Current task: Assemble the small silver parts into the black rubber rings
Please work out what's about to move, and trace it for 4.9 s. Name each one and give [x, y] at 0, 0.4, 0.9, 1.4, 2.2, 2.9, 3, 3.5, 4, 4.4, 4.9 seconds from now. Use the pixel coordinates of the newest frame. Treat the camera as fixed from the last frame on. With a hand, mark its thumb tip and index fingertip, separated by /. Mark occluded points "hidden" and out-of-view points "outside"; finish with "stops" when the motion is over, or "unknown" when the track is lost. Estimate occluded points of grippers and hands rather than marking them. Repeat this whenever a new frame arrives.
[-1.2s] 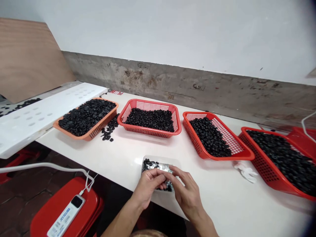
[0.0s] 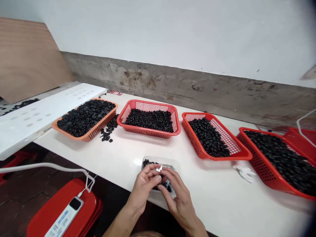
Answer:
black rubber ring: [162, 176] [166, 177] [169, 176] [169, 179] [171, 179] [170, 181] [169, 181] [170, 182] [173, 181] [162, 175] [158, 171]
left hand: [162, 175]/[161, 167] [167, 176]/[168, 174] [170, 177]/[173, 178] [171, 179]/[172, 182] [172, 179]/[174, 180] [171, 181]/[172, 186] [171, 181]/[172, 185] [172, 182]/[177, 181] [176, 182]/[178, 184] [162, 174]/[162, 178] [157, 172]/[158, 174]
right hand: [163, 184]/[161, 172] [168, 181]/[165, 172] [172, 179]/[166, 173] [169, 181]/[166, 170] [169, 181]/[166, 169] [168, 182]/[165, 171] [167, 182]/[165, 171] [169, 184]/[166, 173] [171, 184]/[170, 177] [179, 170]/[175, 162] [162, 159]/[162, 161]

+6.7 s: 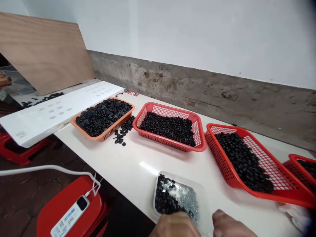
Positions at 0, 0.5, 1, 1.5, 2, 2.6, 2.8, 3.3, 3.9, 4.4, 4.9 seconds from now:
black rubber ring: hidden outside outside outside [195, 222] [204, 228] [203, 229] [199, 230] hidden hidden hidden
left hand: outside outside outside outside [196, 223]/[201, 224] [206, 228]/[212, 227] [207, 231]/[211, 229] [208, 236]/[211, 227] [163, 186]/[160, 178] [149, 177]/[148, 177] [144, 179]/[149, 176]
right hand: outside outside/[197, 232] outside/[193, 224] outside/[200, 236] [193, 227]/[190, 210] [202, 231]/[199, 213] [205, 233]/[200, 215] outside/[192, 223] [252, 196]/[257, 181] [238, 223]/[230, 226] [230, 224]/[226, 227]

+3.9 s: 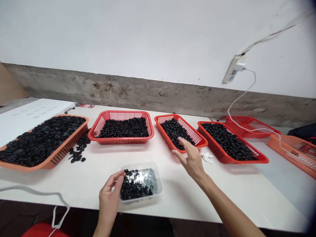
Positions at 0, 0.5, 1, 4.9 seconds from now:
left hand: [122, 175]/[123, 172] [114, 177]/[115, 177] [110, 180]/[115, 177] unknown
right hand: [173, 152]/[175, 143] [178, 175]/[177, 180] [175, 178]/[176, 182] [170, 178]/[173, 185]

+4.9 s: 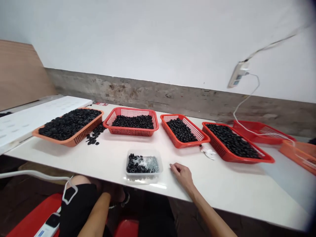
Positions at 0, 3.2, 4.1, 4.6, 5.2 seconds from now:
clear plastic parts tub: [144, 163] [144, 163] [144, 163] [147, 158] [146, 157]
right hand: [171, 165]/[175, 173] [176, 164]/[177, 163] [149, 151]/[146, 152] [150, 151]/[147, 153] [145, 148]/[145, 151]

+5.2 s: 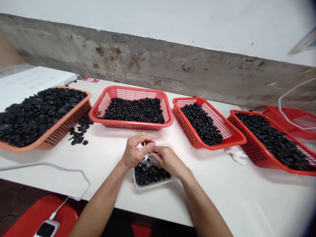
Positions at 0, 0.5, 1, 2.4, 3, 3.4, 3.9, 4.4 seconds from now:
black rubber ring: hidden hidden hidden [147, 167] [153, 143] [151, 144] [151, 145] [153, 148]
left hand: [154, 143]/[154, 146] [158, 148]/[162, 141] [159, 148]/[157, 146] [159, 147]/[159, 142] [157, 147]/[157, 143] [159, 147]/[157, 144] [158, 147]/[156, 147] [159, 151]/[160, 150]
right hand: [151, 154]/[151, 158] [159, 143]/[159, 153] [159, 145]/[158, 156] [151, 168]/[147, 167] [157, 146]/[158, 152] [159, 158]/[156, 162] [160, 157]/[156, 157] [161, 150]/[160, 150]

